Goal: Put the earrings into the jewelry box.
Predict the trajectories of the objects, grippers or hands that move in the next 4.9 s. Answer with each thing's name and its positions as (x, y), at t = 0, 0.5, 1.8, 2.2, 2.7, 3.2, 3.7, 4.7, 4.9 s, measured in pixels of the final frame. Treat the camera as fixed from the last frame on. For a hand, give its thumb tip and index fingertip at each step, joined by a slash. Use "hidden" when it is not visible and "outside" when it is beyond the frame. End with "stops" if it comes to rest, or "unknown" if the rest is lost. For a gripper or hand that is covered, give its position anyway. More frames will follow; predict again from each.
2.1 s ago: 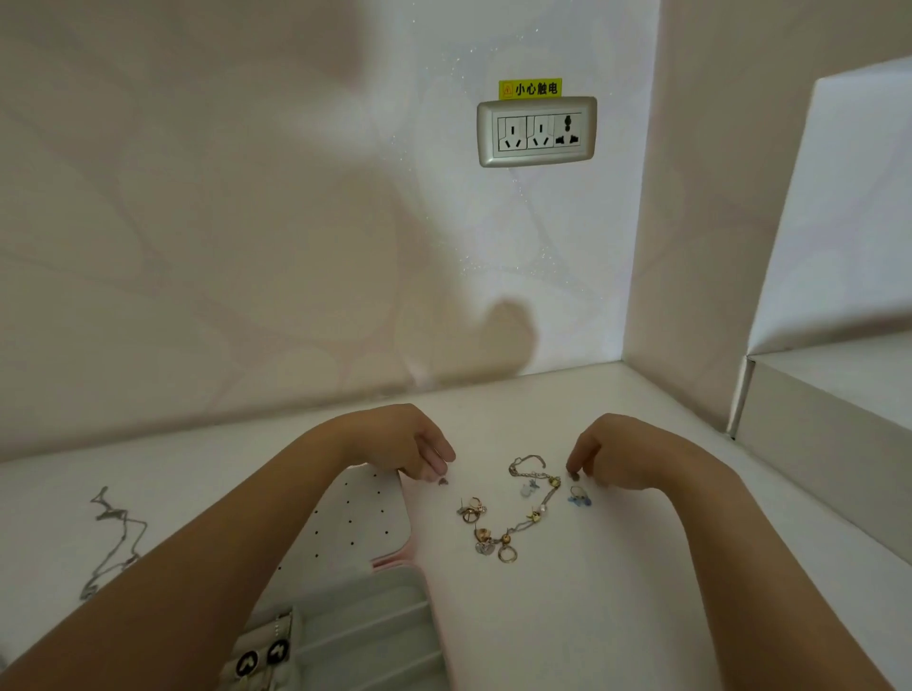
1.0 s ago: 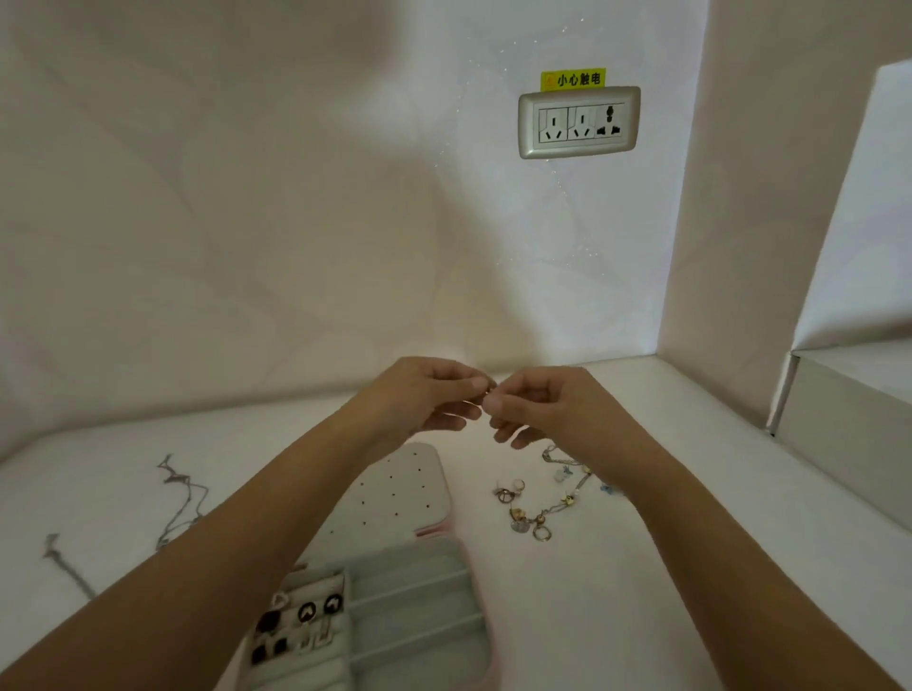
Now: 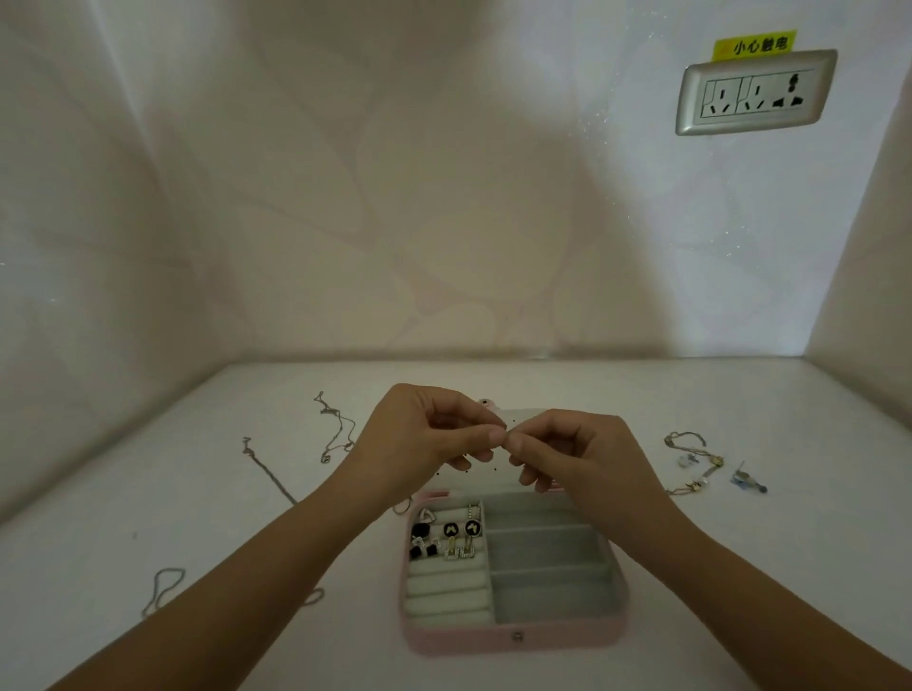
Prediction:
round silver stud earring: (506, 435) (486, 457) hidden hidden hidden (474, 569) stops
round silver stud earring: (741, 474) (741, 474) (741, 474) (741, 474) (741, 474) (741, 474) (741, 474) (702, 419) (612, 399)
left hand: (502, 433)/(501, 427) (486, 450)/(489, 453) (471, 555)/(479, 551) (478, 562)/(489, 563) (487, 549)/(481, 539) (489, 513)/(466, 537) (575, 462)/(588, 457) (559, 448)/(582, 446) (569, 421)/(581, 404)
right hand: (508, 441)/(504, 449) (486, 464)/(483, 468) (503, 504)/(450, 490) (502, 502)/(452, 490) (506, 503)/(455, 487) (505, 496)/(457, 483) (755, 421)/(714, 416) (698, 418)/(698, 418) (615, 396)/(604, 392)

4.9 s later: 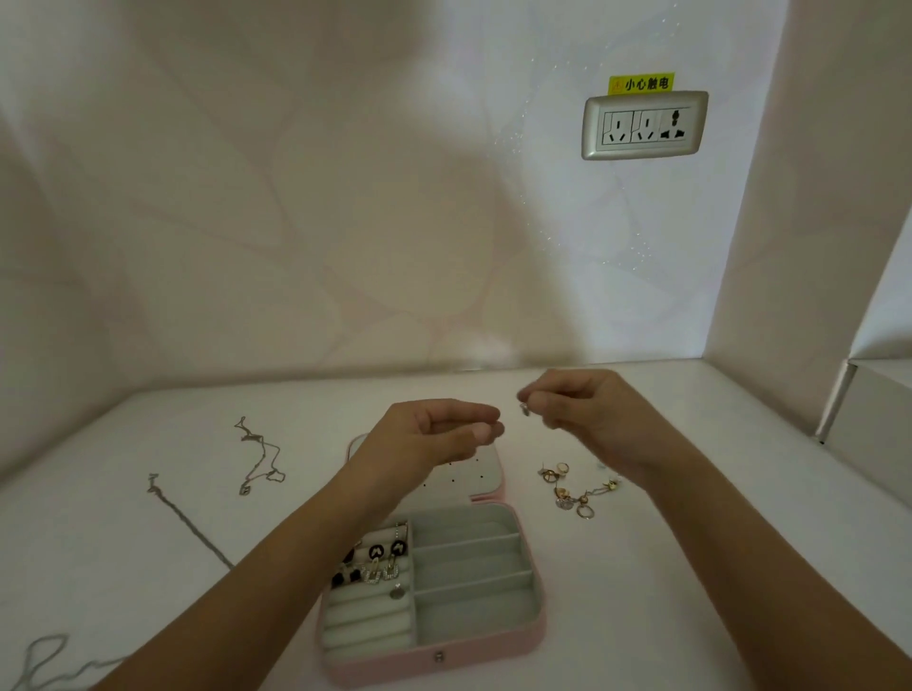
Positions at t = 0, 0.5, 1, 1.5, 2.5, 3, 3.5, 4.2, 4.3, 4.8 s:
round silver stud earring: (524, 409) (484, 416) (434, 468) (375, 581) hidden hidden hidden hidden hidden (383, 594)
left hand: (488, 432)/(500, 415) (483, 424)/(489, 408) (431, 478)/(436, 471) (368, 586)/(381, 583) (395, 580)/(405, 584) (393, 579)/(400, 576) (397, 579)/(401, 587) (396, 579)/(373, 577) (397, 581)/(372, 577) (462, 471)/(463, 455)
right hand: (527, 406)/(517, 403) (487, 421)/(479, 418) (446, 463)/(465, 465) (410, 546)/(391, 549) (418, 564)/(389, 586) (422, 560)/(390, 586) (422, 557)/(391, 586) (420, 571)/(388, 581) (418, 573)/(388, 582) (539, 456)/(520, 444)

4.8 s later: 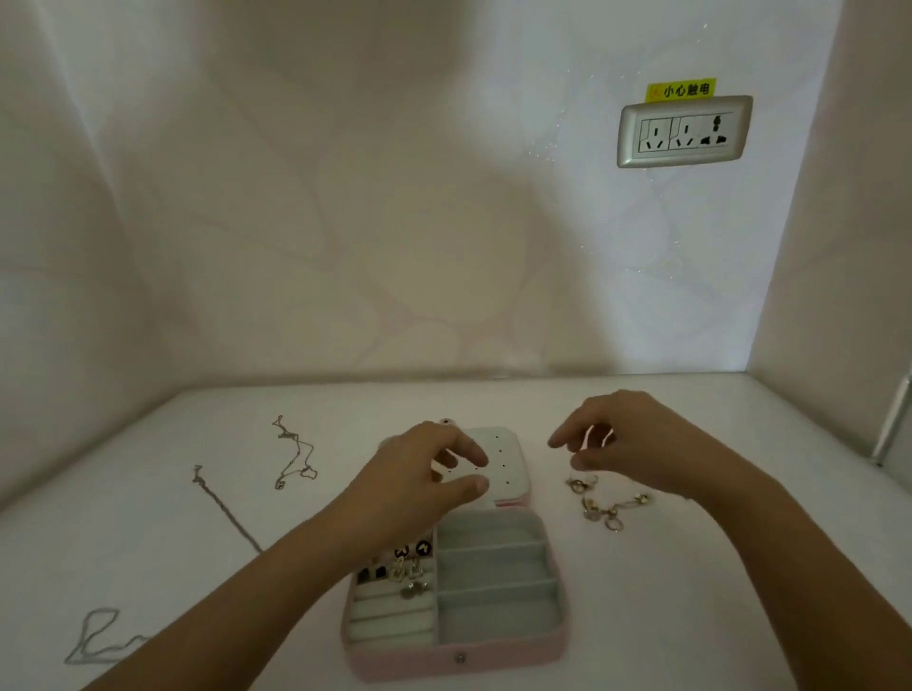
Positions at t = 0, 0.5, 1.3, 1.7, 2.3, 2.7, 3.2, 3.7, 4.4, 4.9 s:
triangular earring: hidden hidden (623, 490) (613, 456) (527, 404) (483, 440) (402, 512) (398, 533) stops
left hand: (489, 474)/(491, 459) (547, 489)/(557, 465) (566, 495)/(568, 481) (590, 471)/(594, 450) (509, 434)/(544, 437) (486, 437)/(485, 458) (408, 505)/(409, 508) (408, 525)/(416, 522) (406, 534)/(406, 509) (413, 519)/(407, 506)
right hand: (568, 463)/(548, 450) (583, 503)/(576, 497) (629, 484)/(613, 481) (617, 456)/(619, 440) (540, 406)/(561, 417) (503, 438)/(496, 446) (471, 466)/(470, 470) (469, 504)/(459, 494) stops

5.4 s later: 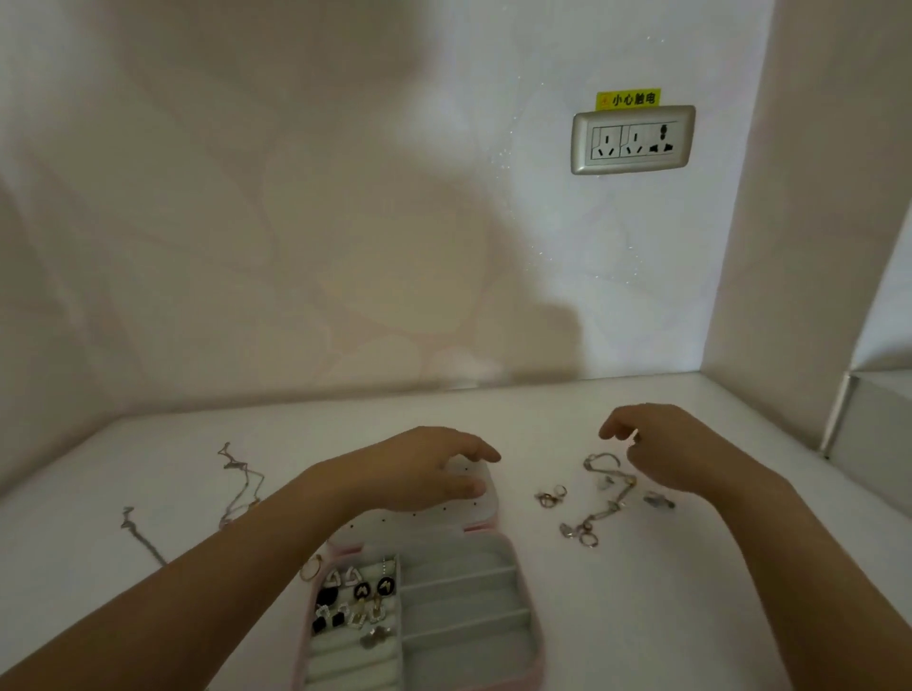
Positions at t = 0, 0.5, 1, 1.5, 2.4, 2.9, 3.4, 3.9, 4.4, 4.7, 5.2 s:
small gold earring: (560, 492) (560, 492) (560, 492) (568, 507) (478, 453) (428, 497) (381, 546) (378, 560) stops
left hand: (487, 477)/(504, 451) (514, 458)/(553, 460) (564, 478)/(569, 477) (581, 501)/(578, 496) (480, 446)/(474, 441) (430, 505)/(435, 494) (378, 543)/(382, 543) (388, 557)/(385, 551) (387, 564)/(379, 551) (387, 555)/(378, 541) (386, 564)/(376, 540)
right hand: (635, 446)/(596, 433) (677, 458)/(631, 460) (674, 464)/(645, 469) (664, 467)/(634, 469) (471, 465)/(477, 470) (426, 502)/(424, 512) (423, 527)/(399, 538) (485, 494)/(440, 512) stops

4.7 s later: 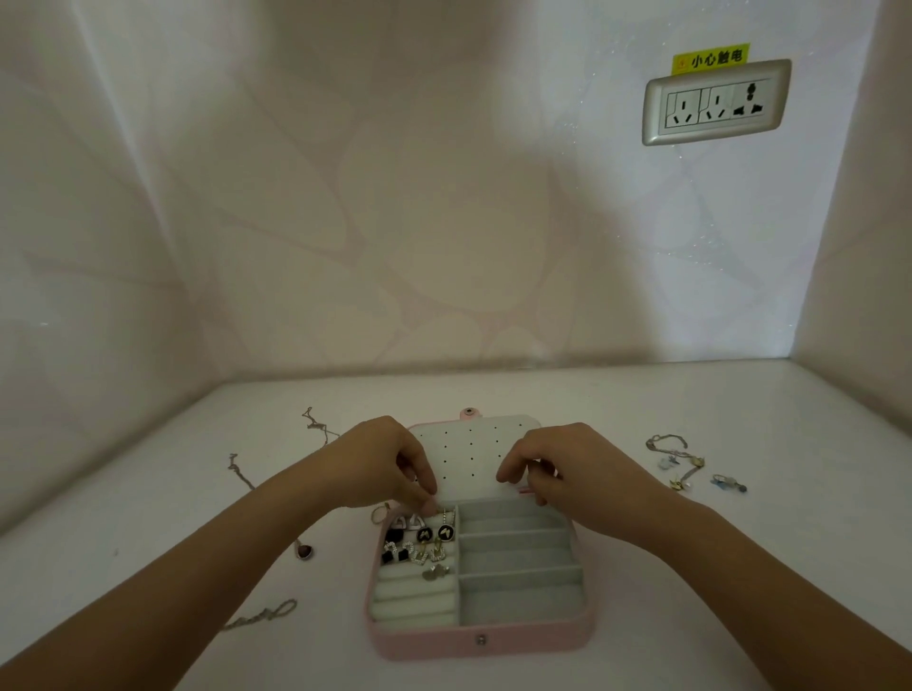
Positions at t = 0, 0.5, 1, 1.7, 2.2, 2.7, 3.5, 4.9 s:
pink jewelry box: (479, 537) (479, 537) (479, 537) (494, 524) (506, 493) (503, 491) stops
small gold earring: (435, 511) (435, 513) (461, 472) stops
dark red and gold earring: (599, 473) (599, 473) (599, 473) (599, 473) (599, 473) (599, 467) (467, 446) (444, 471)
left hand: (445, 507)/(436, 494) (444, 515)/(435, 493) (441, 452)/(444, 444) (439, 480)/(469, 478) (466, 453)/(484, 455) (444, 435)/(470, 448) (463, 458)/(474, 435) (433, 467)/(438, 471)
right hand: (536, 463)/(496, 477) (537, 463)/(497, 476) (535, 461)/(493, 470) (681, 419)/(635, 428) (609, 445)/(593, 442) (601, 462)/(587, 467) (470, 455)/(464, 445) (499, 493)/(455, 515)

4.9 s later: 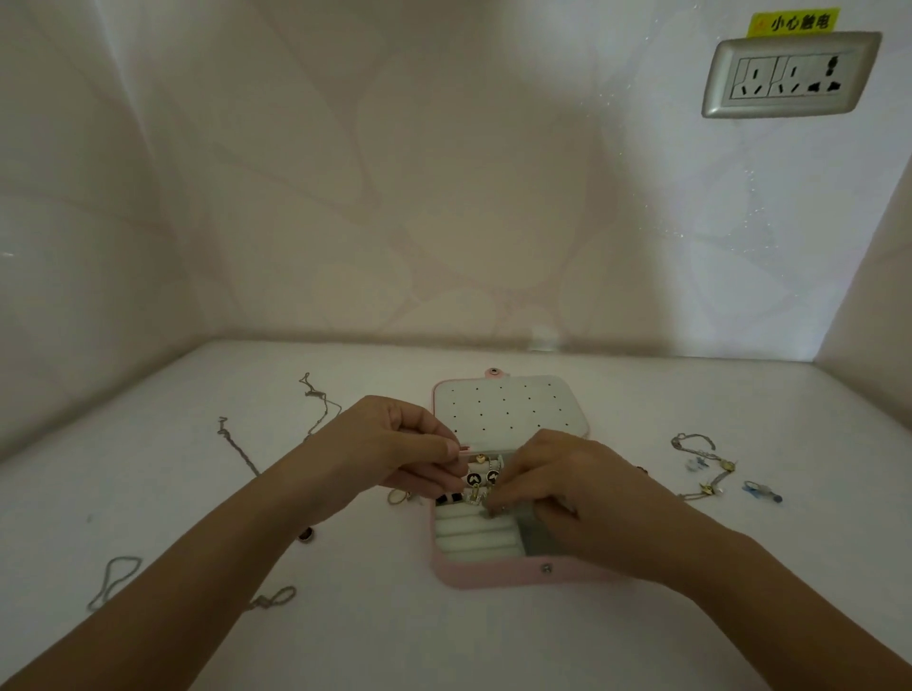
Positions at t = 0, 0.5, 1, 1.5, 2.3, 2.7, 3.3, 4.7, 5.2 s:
dark red and gold earring: (467, 459) (462, 459) (458, 472) (479, 494) (471, 485) (457, 486) (504, 527) stops
left hand: (457, 454)/(462, 458) (454, 458)/(460, 464) (456, 476)/(459, 480) (476, 500)/(476, 503) (468, 482)/(470, 486) (461, 484)/(459, 491) (514, 520)/(522, 518) (525, 448)/(525, 439) (636, 442)/(649, 435)
right hand: (532, 488)/(476, 506) (530, 495)/(474, 504) (523, 498)/(489, 520) (501, 510)/(488, 521) (501, 510)/(486, 524) (503, 515)/(487, 526) (533, 474)/(517, 479) (649, 405)/(634, 409) (726, 473)/(707, 462)

